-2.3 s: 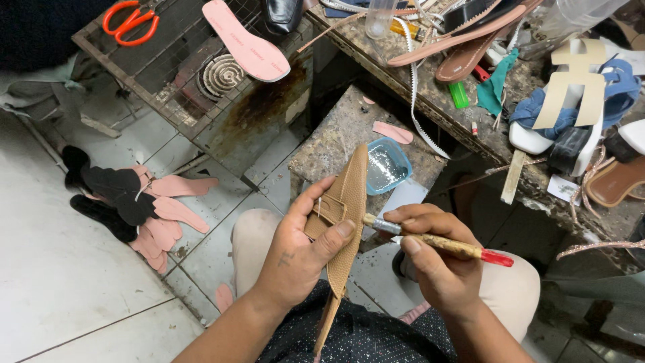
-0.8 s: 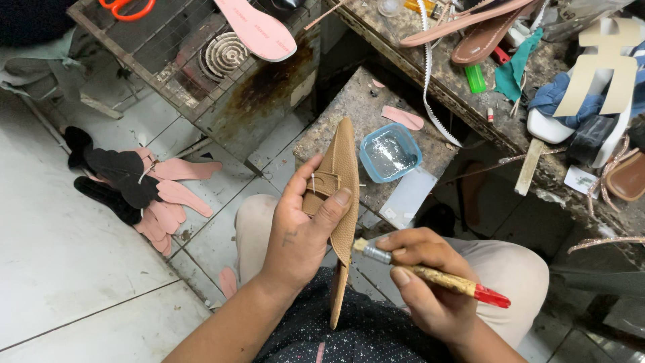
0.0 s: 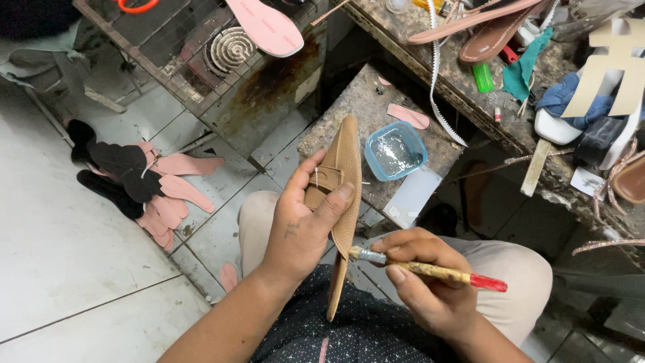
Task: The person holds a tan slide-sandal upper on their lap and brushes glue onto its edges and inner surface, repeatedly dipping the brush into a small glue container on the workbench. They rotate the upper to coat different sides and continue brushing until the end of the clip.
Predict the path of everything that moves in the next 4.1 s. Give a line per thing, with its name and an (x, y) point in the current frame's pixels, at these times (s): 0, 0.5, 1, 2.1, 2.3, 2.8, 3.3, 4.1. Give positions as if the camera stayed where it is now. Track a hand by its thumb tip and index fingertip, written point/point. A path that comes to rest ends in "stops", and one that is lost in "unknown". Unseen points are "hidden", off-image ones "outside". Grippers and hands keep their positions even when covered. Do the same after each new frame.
tan slide sandal with pink underside: (344, 207) (352, 209) (359, 218) (359, 216) (346, 214) (330, 213) (334, 186) (324, 166)
wooden glue brush with red tip: (428, 269) (443, 249) (464, 225) (465, 214) (428, 236) (435, 193) (368, 264) (433, 239)
left hand: (346, 190)/(331, 156) (355, 209)/(347, 165) (356, 232)/(355, 176) (348, 235)/(353, 178) (333, 202)/(349, 165) (308, 182)/(340, 167) (310, 159)/(346, 148) (306, 151)/(301, 128)
right hand: (396, 274)/(394, 258) (411, 250)/(412, 233) (431, 222)/(433, 206) (433, 211)/(437, 193) (400, 229)/(404, 215) (408, 194)/(412, 172) (349, 258)/(349, 237) (413, 240)/(404, 220)

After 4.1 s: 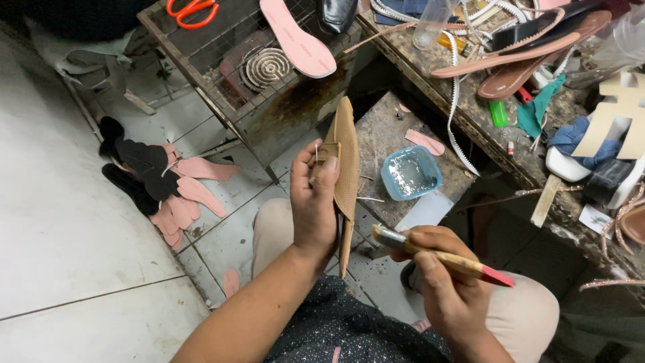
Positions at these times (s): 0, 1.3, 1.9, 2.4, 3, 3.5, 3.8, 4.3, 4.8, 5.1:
tan slide sandal with pink underside: (344, 179) (348, 230) (353, 253) (316, 222) (323, 198) (367, 175) (377, 176) (374, 178) (368, 172) (380, 192)
wooden glue brush with red tip: (443, 258) (451, 230) (447, 241) (457, 209) (433, 175) (465, 224) (453, 280) (446, 281) (435, 306) (450, 287)
left hand: (330, 164)/(325, 143) (320, 201)/(368, 209) (344, 258)/(366, 238) (306, 208)/(309, 195) (302, 187)/(303, 173) (337, 174)/(337, 156) (343, 171)/(345, 156) (339, 173)/(343, 158) (336, 170)/(338, 155) (350, 185)/(350, 163)
right hand: (424, 258)/(416, 238) (464, 212)/(430, 206) (457, 228)/(422, 227) (455, 205)/(443, 192) (419, 178)/(425, 177) (449, 224)/(446, 210) (425, 280)/(434, 255) (418, 277)/(424, 258) (404, 302)/(411, 283) (420, 284)/(424, 264)

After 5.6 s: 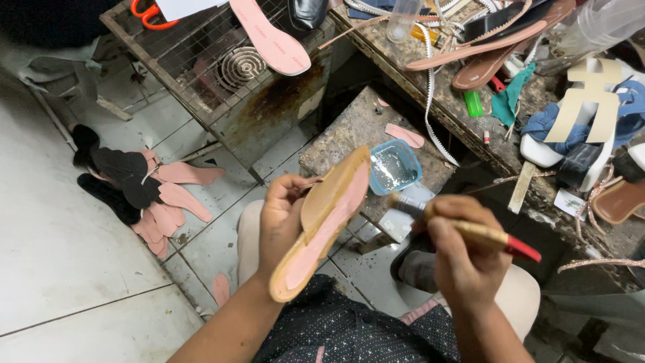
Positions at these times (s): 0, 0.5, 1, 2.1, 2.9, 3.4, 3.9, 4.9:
tan slide sandal with pink underside: (324, 220) (313, 219) (355, 184) (355, 177) (345, 175) (315, 225) (333, 218) (344, 208)
wooden glue brush with red tip: (464, 229) (418, 171) (440, 265) (432, 269) (418, 309) (443, 199) (428, 213) (426, 166)
left hand: (311, 193)/(313, 182) (283, 197)/(280, 188) (321, 164)/(319, 156) (320, 158)/(316, 146) (313, 154)/(306, 143) (314, 203)/(311, 189) (341, 260)/(353, 234) (340, 242)/(337, 237)
right hand: (439, 228)/(441, 210) (403, 173)/(409, 167) (429, 273)/(427, 251) (412, 273)/(415, 251) (404, 310)/(404, 292) (418, 226)/(440, 177) (403, 236)/(422, 192) (413, 168)/(416, 160)

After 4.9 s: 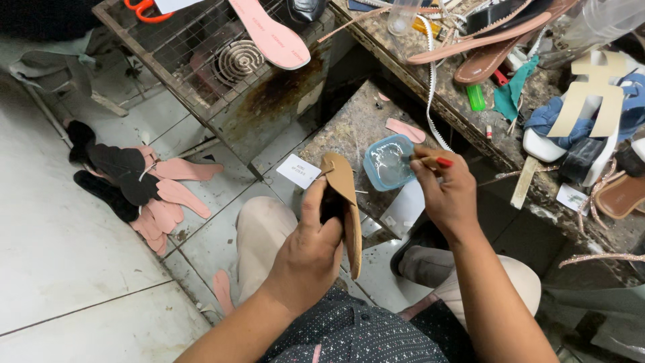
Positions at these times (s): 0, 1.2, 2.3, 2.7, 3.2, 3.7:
tan slide sandal with pink underside: (345, 205) (354, 194) (353, 204) (351, 209) (351, 214) (352, 215)
wooden glue brush with red tip: (427, 161) (454, 258) (450, 260) (449, 265) (455, 275) (458, 281)
left hand: (341, 239)/(339, 234) (344, 229)/(351, 215) (338, 234)/(345, 228) (337, 239)/(341, 229) (338, 245)/(343, 233) (338, 241)/(339, 235)
right hand: (414, 164)/(417, 155) (434, 261)/(436, 240) (429, 265)/(429, 243) (426, 270)/(428, 251) (431, 278)/(432, 257) (429, 275)/(435, 257)

